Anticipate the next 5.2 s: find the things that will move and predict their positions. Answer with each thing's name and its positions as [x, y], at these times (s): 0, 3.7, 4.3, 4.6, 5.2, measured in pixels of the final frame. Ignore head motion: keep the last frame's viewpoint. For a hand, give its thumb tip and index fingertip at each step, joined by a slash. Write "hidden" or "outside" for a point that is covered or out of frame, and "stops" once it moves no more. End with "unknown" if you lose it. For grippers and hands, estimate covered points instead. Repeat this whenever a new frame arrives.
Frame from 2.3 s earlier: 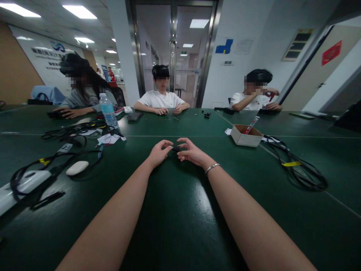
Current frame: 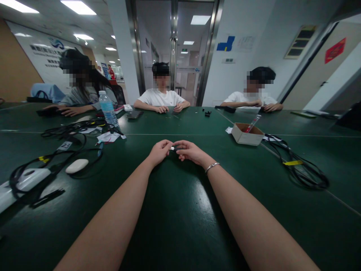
left hand: [173, 143]/[174, 146] [176, 140]/[177, 143] [175, 138]/[176, 142] [170, 139]/[171, 137] [174, 145]/[172, 142]

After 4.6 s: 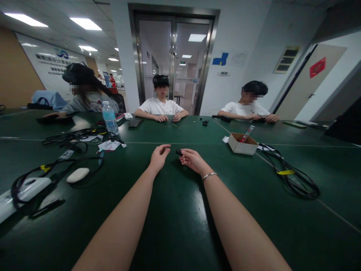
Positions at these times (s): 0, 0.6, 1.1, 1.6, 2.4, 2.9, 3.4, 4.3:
left hand: [170, 148]/[171, 146] [173, 154]/[172, 151] [173, 153]/[172, 156] [173, 151]/[170, 158] [171, 150]/[168, 162] [170, 150]/[167, 162] [170, 149]/[168, 162] [172, 152]/[169, 159]
right hand: [180, 151]/[180, 151] [177, 154]/[177, 152] stops

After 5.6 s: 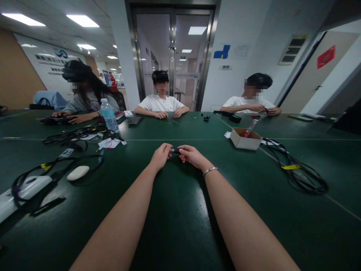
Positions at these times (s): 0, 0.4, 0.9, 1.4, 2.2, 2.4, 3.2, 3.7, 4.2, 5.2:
left hand: [170, 146]/[172, 147] [170, 148]/[172, 149] [170, 149]/[172, 149] [169, 147]/[172, 149] [170, 151]/[173, 149] [170, 152]/[173, 149] [171, 153]/[173, 149] [170, 148]/[172, 151] stops

